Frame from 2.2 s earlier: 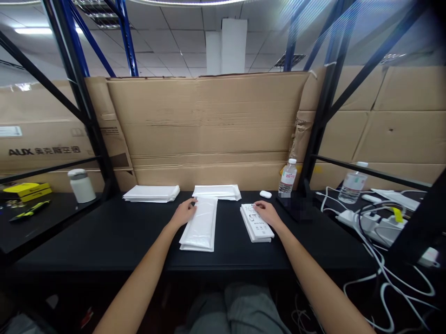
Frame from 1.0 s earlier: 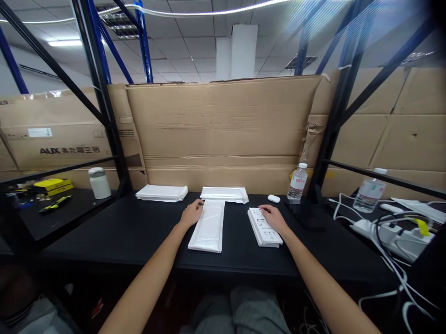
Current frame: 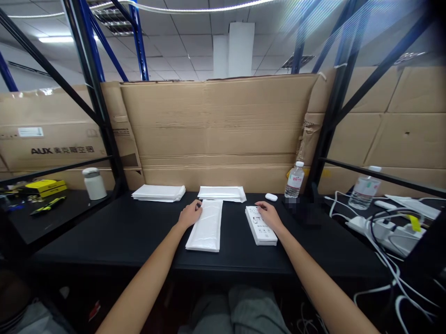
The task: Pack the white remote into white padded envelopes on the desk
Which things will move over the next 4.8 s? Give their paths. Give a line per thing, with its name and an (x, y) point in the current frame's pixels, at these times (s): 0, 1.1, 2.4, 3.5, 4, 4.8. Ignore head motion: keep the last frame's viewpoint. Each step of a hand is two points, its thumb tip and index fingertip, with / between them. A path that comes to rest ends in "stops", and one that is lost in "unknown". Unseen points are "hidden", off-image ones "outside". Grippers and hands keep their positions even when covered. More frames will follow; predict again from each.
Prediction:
white padded envelope: (221, 191) (221, 192) (234, 196) (234, 201) stops
left hand: (200, 209)/(201, 206) (200, 196)/(200, 195) (204, 191)/(204, 191) (211, 196)/(210, 197) (215, 197)/(215, 196) (211, 197)/(211, 195)
right hand: (260, 209)/(255, 205) (260, 207)/(257, 204) (262, 202)/(263, 195) (255, 208)/(252, 202) (257, 208)/(255, 202) (262, 199)/(261, 200)

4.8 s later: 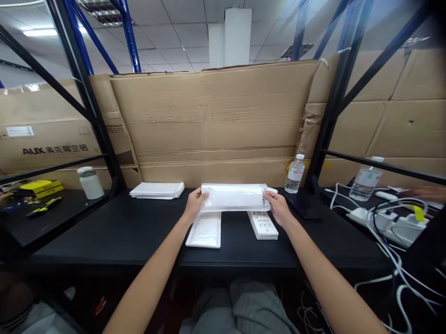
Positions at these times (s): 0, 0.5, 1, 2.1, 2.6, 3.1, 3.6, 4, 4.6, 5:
white padded envelope: (235, 198) (233, 197) (233, 199) (237, 196) (235, 197) (221, 190) (235, 214) (234, 217) (226, 214) (226, 220)
right hand: (263, 193)/(261, 195) (262, 194)/(259, 196) (263, 194)/(260, 195) (265, 194)/(266, 195) (265, 194)/(266, 195) (266, 191)/(265, 195) (266, 191)/(262, 194) (268, 189)/(264, 193) (266, 193)/(267, 189) (272, 190)/(274, 188)

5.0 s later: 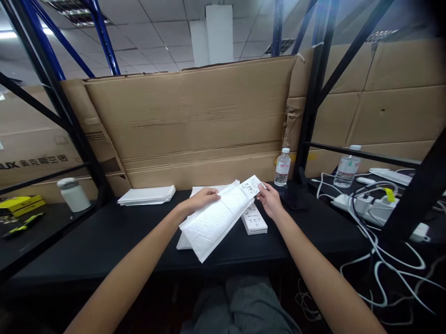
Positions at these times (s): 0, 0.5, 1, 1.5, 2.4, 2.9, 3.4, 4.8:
white padded envelope: (216, 220) (197, 211) (194, 216) (195, 220) (197, 223) stops
white padded envelope: hidden (215, 190) (215, 190) (215, 190) (215, 190) (215, 190) (206, 189) (227, 188)
flat white printed remote box: (250, 187) (256, 195) (252, 207) (250, 209) (251, 209) (252, 209) (251, 213) (251, 213)
left hand: (222, 198)/(216, 202) (197, 196)/(191, 201) (190, 204)/(188, 210) (190, 209)/(188, 215) (185, 202)/(183, 201) (193, 195)/(190, 198) (184, 190)/(183, 192) (198, 186)/(201, 185)
right hand: (259, 186)/(262, 183) (262, 187)/(264, 188) (253, 192)/(252, 191) (251, 196)/(250, 193) (250, 196)/(249, 192) (251, 196)/(249, 193) (252, 196)/(250, 194) (251, 193)/(249, 188)

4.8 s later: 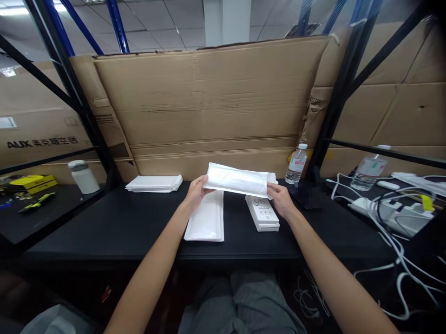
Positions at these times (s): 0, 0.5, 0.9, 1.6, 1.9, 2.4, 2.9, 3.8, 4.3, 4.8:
white padded envelope: (239, 181) (241, 184) (243, 183) (245, 185) (245, 186) (244, 185) (244, 186) (232, 183) (234, 190) (221, 187)
left hand: (209, 177)/(212, 177) (213, 182)/(215, 182) (214, 180)/(214, 180) (214, 186)/(214, 188) (215, 187)/(214, 189) (214, 186)/(212, 189) (214, 185)/(211, 192) (200, 179)/(201, 181) (209, 185)/(210, 174) (194, 188)/(192, 181)
right hand: (264, 188)/(262, 183) (260, 194)/(258, 187) (260, 193)/(258, 186) (264, 190)/(264, 184) (263, 190)/(264, 185) (263, 190)/(263, 185) (263, 191)/(263, 186) (274, 180)/(274, 183) (269, 183)/(271, 180) (285, 182)/(288, 183)

